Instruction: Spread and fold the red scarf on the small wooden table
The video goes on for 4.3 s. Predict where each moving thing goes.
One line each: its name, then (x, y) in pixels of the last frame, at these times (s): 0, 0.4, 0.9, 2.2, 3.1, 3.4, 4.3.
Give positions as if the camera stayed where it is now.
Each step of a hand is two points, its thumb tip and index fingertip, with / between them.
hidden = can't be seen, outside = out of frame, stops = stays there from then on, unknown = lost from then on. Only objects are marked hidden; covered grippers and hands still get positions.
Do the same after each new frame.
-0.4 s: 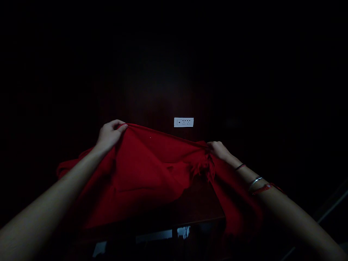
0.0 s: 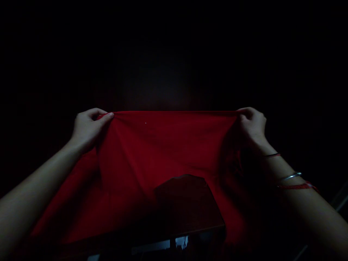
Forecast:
red fringed scarf: (155, 152) (164, 158) (172, 180) (166, 191) (167, 181) (164, 175) (142, 150)
left hand: (111, 116)/(109, 116) (134, 124)/(131, 126) (152, 146)/(152, 146) (166, 170)/(167, 172) (153, 159)/(160, 159) (144, 154)/(150, 153) (105, 111)/(105, 118)
right hand: (242, 116)/(235, 112) (232, 115)/(229, 115) (218, 139)/(217, 140) (180, 173)/(178, 174) (192, 166)/(192, 168) (207, 160)/(205, 162) (212, 126)/(210, 129)

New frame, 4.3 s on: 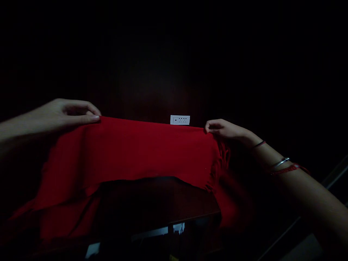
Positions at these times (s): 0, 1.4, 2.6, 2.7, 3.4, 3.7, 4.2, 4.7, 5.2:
red fringed scarf: (139, 152) (161, 180) (159, 162) (158, 163) (155, 170) (157, 170) (161, 172) (164, 174) (161, 169)
left hand: (101, 115)/(100, 118) (167, 164)/(168, 165) (169, 141)/(168, 140) (168, 140)/(167, 140) (172, 142)/(170, 141) (170, 138)/(168, 138) (171, 148)/(174, 146) (177, 149)/(178, 143) (174, 137)/(176, 139)
right hand: (207, 130)/(205, 132) (190, 164)/(190, 165) (208, 130)/(202, 134) (206, 132)/(200, 135) (172, 168)/(178, 169) (185, 155)/(185, 159) (200, 132)/(197, 135) (206, 134)/(203, 138) (205, 134)/(202, 137)

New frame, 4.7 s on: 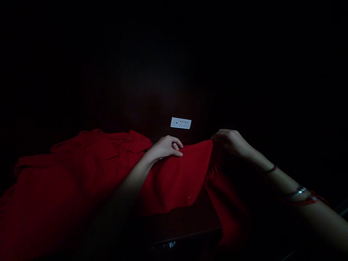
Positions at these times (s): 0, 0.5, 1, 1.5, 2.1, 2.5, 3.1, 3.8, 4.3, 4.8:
red fringed scarf: (166, 181) (163, 176) (159, 169) (161, 169) (164, 159) (162, 166) (157, 170) (157, 175) (155, 173) (152, 171)
left hand: (183, 155)/(183, 148) (180, 141)/(182, 143) (172, 146)/(168, 147) (151, 145)/(154, 142) (156, 146)/(159, 142) (161, 152)/(162, 150) (185, 180)/(185, 180) (191, 186)/(189, 182) (183, 174)/(182, 175) unknown
right hand: (214, 141)/(209, 145) (213, 141)/(210, 144) (216, 137)/(213, 138) (224, 147)/(226, 150) (217, 140)/(219, 144) (210, 154)/(209, 155) (215, 182)/(214, 181) (211, 158)/(208, 157) (209, 173)/(206, 166) (206, 167)/(204, 165)

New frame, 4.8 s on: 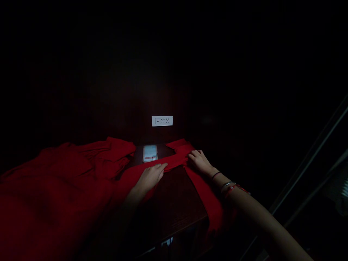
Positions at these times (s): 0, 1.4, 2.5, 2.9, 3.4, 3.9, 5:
red fringed scarf: (136, 175) (132, 178) (134, 176) (134, 176) (135, 178) (157, 178) (136, 174)
right hand: (189, 160)/(188, 158) (172, 166)/(172, 165) (194, 162)/(190, 162) (191, 164)/(190, 162) (196, 143)/(193, 143) (204, 135)/(202, 135) (174, 161)/(173, 157)

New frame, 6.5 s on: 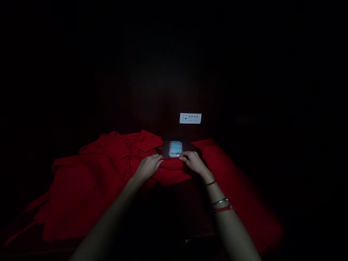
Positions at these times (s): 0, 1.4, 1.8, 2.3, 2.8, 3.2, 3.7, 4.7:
left hand: (163, 160)/(163, 161) (162, 160)/(163, 160) (164, 160)/(164, 161) (154, 158)/(161, 155) (167, 162)/(169, 161) (168, 162)/(169, 162) (166, 160)/(168, 161) (164, 163)/(166, 163)
right hand: (180, 157)/(178, 159) (190, 156)/(190, 158) (177, 164)/(175, 156) (182, 155)/(183, 156) (190, 154)/(190, 155) (192, 154)/(192, 155) (176, 162)/(174, 157) (178, 157)/(177, 159)

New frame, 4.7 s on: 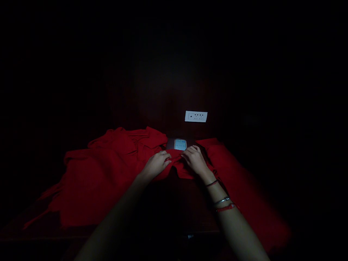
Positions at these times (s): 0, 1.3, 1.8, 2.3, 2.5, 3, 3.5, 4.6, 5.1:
red fringed scarf: (166, 167) (174, 163) (169, 163) (170, 160) (164, 158) (140, 154) (150, 141) (160, 140) (159, 148)
left hand: (170, 160)/(171, 160) (175, 164)/(177, 154) (177, 162)/(180, 157) (174, 157)/(176, 157) (160, 146)/(159, 145) (115, 136)/(112, 132) (135, 129)/(136, 127) (133, 125)/(134, 125) (130, 132)/(133, 132)
right hand: (183, 155)/(182, 156) (210, 144)/(208, 143) (209, 143)/(207, 142) (206, 147)/(205, 145) (200, 151)/(199, 151) (191, 157)/(191, 157) (245, 119)/(240, 119) (240, 126)/(237, 125) (233, 131)/(230, 132)

